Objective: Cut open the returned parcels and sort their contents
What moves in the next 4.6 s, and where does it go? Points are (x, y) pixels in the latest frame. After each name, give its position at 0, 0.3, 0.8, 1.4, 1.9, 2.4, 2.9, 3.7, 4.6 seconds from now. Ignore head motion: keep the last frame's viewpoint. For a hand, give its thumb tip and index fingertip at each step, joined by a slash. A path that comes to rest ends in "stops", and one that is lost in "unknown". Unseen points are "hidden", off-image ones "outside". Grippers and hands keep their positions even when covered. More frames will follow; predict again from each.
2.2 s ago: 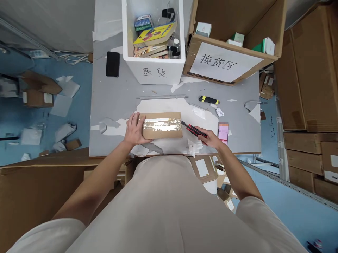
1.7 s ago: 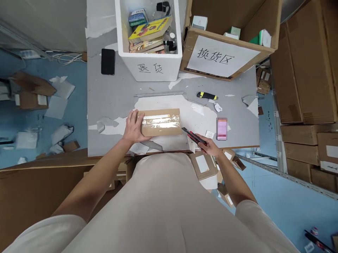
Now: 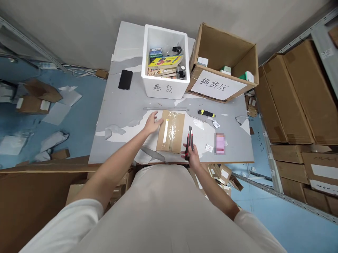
brown cardboard parcel box: (171, 131) (170, 132) (164, 133) stops
red and black utility knife: (189, 143) (189, 149) (191, 123) (195, 143) (191, 142) (194, 146) (196, 157) (206, 138) hidden
left hand: (163, 121)/(159, 113) (165, 112)/(166, 112) (147, 141)/(142, 135) (165, 145)/(160, 125) (165, 146)/(159, 125) unknown
right hand: (189, 144)/(188, 144) (188, 151)/(187, 148) (185, 128)/(184, 127) (194, 148)/(196, 139) (196, 148)/(193, 138) (199, 154)/(195, 143) (200, 163)/(196, 151) (204, 140)/(207, 134) (177, 133)/(179, 121)

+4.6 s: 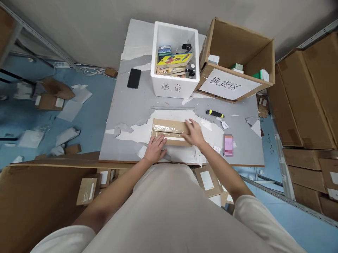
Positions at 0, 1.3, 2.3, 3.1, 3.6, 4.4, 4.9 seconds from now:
brown cardboard parcel box: (172, 132) (173, 133) (175, 130) (176, 133) (176, 136) (176, 139) (175, 136)
left hand: (165, 149)/(167, 140) (164, 152)/(168, 140) (156, 146)/(157, 123) (158, 144)/(158, 126) (159, 144)/(158, 126) (173, 141)/(169, 140) (154, 140)/(154, 130)

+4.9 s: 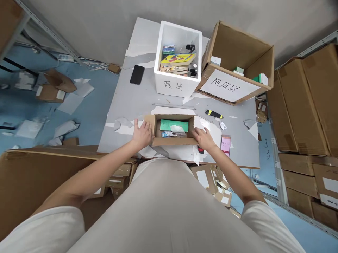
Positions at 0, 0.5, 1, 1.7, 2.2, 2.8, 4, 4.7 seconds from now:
brown cardboard parcel box: (174, 130) (171, 127) (174, 128) (174, 128) (174, 128) (171, 127) (170, 113) (176, 112)
green and white product box: (174, 126) (174, 126) (174, 126) (170, 125) (168, 125) (176, 125) (187, 107) (171, 145)
crumpled white and blue packing paper: (172, 134) (172, 134) (173, 130) (159, 129) (125, 129) (129, 129) stops
left hand: (154, 134)/(154, 125) (158, 129)/(159, 130) unknown
right hand: (197, 137)/(193, 133) (184, 131)/(176, 127) (180, 128)/(177, 129) (165, 126)/(168, 118) (173, 132)/(169, 128) (160, 128)/(159, 127) (189, 119)/(191, 107) (171, 153)/(166, 142)

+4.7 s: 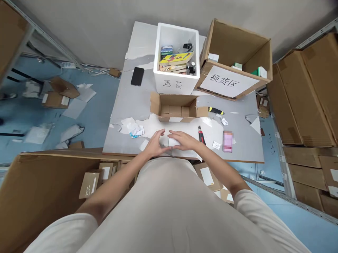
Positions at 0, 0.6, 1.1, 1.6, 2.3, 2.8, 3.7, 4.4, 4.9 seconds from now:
green and white product box: (173, 141) (175, 140) (176, 140) (177, 137) (182, 138) (178, 137) (176, 139) hidden hidden
light blue thermos bottle: hidden hidden hidden hidden hidden (176, 139) (187, 136) (191, 123) (195, 117)
left hand: (169, 145)/(166, 128) (177, 147)/(176, 136) (176, 145)/(173, 131) (172, 141)/(172, 127) (179, 148)/(181, 132) (176, 147)/(175, 132) (180, 154)/(168, 131) (184, 148)/(180, 135) (185, 141)/(179, 128)
right hand: (173, 149)/(168, 139) (179, 147)/(173, 138) (182, 134)/(183, 127) (181, 147)/(178, 144) (185, 148)/(181, 145) (172, 144)/(179, 139) (197, 141)/(199, 131) (212, 94)/(203, 97) (208, 99)/(209, 93)

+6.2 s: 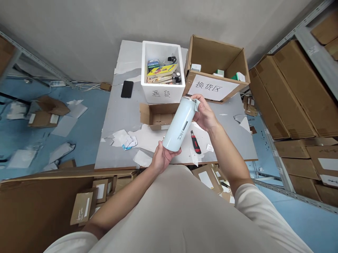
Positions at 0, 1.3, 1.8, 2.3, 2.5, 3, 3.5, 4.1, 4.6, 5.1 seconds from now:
green and white product box: hidden (172, 145) (170, 146) (169, 143) (169, 145) (167, 145) (166, 148) (179, 125) (196, 95) (209, 71)
light blue thermos bottle: (180, 124) (170, 145) (169, 146) (170, 144) hidden hidden hidden hidden hidden hidden
left hand: (161, 140)/(173, 138) (170, 154)/(166, 141) (169, 155)/(163, 142) (169, 154)/(166, 145) (169, 154)/(167, 142) (169, 155)/(163, 141) (167, 157)/(163, 143) (162, 151)/(159, 139) (151, 140)/(147, 136) (155, 130)/(151, 126)
right hand: (199, 103)/(192, 100) (168, 150)/(172, 141) (166, 151)/(170, 146) (176, 145)/(176, 142) (171, 147)/(169, 137) (171, 152)/(169, 147) (172, 161)/(168, 151) (184, 127)/(184, 117) unknown

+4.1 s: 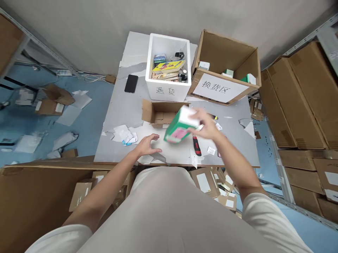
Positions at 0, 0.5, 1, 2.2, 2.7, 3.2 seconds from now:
brown cardboard parcel box: (163, 114) (163, 114) (163, 114) (167, 119) (231, 170) hidden
green and white product box: (181, 126) (201, 96) (217, 71) (222, 69) stops
crumpled white and blue packing paper: (125, 135) (125, 135) (125, 135) (144, 130) (186, 161) (238, 200)
left hand: (161, 152)/(159, 138) (151, 139)/(147, 134) (156, 129)/(152, 124) (148, 124)/(151, 124) unknown

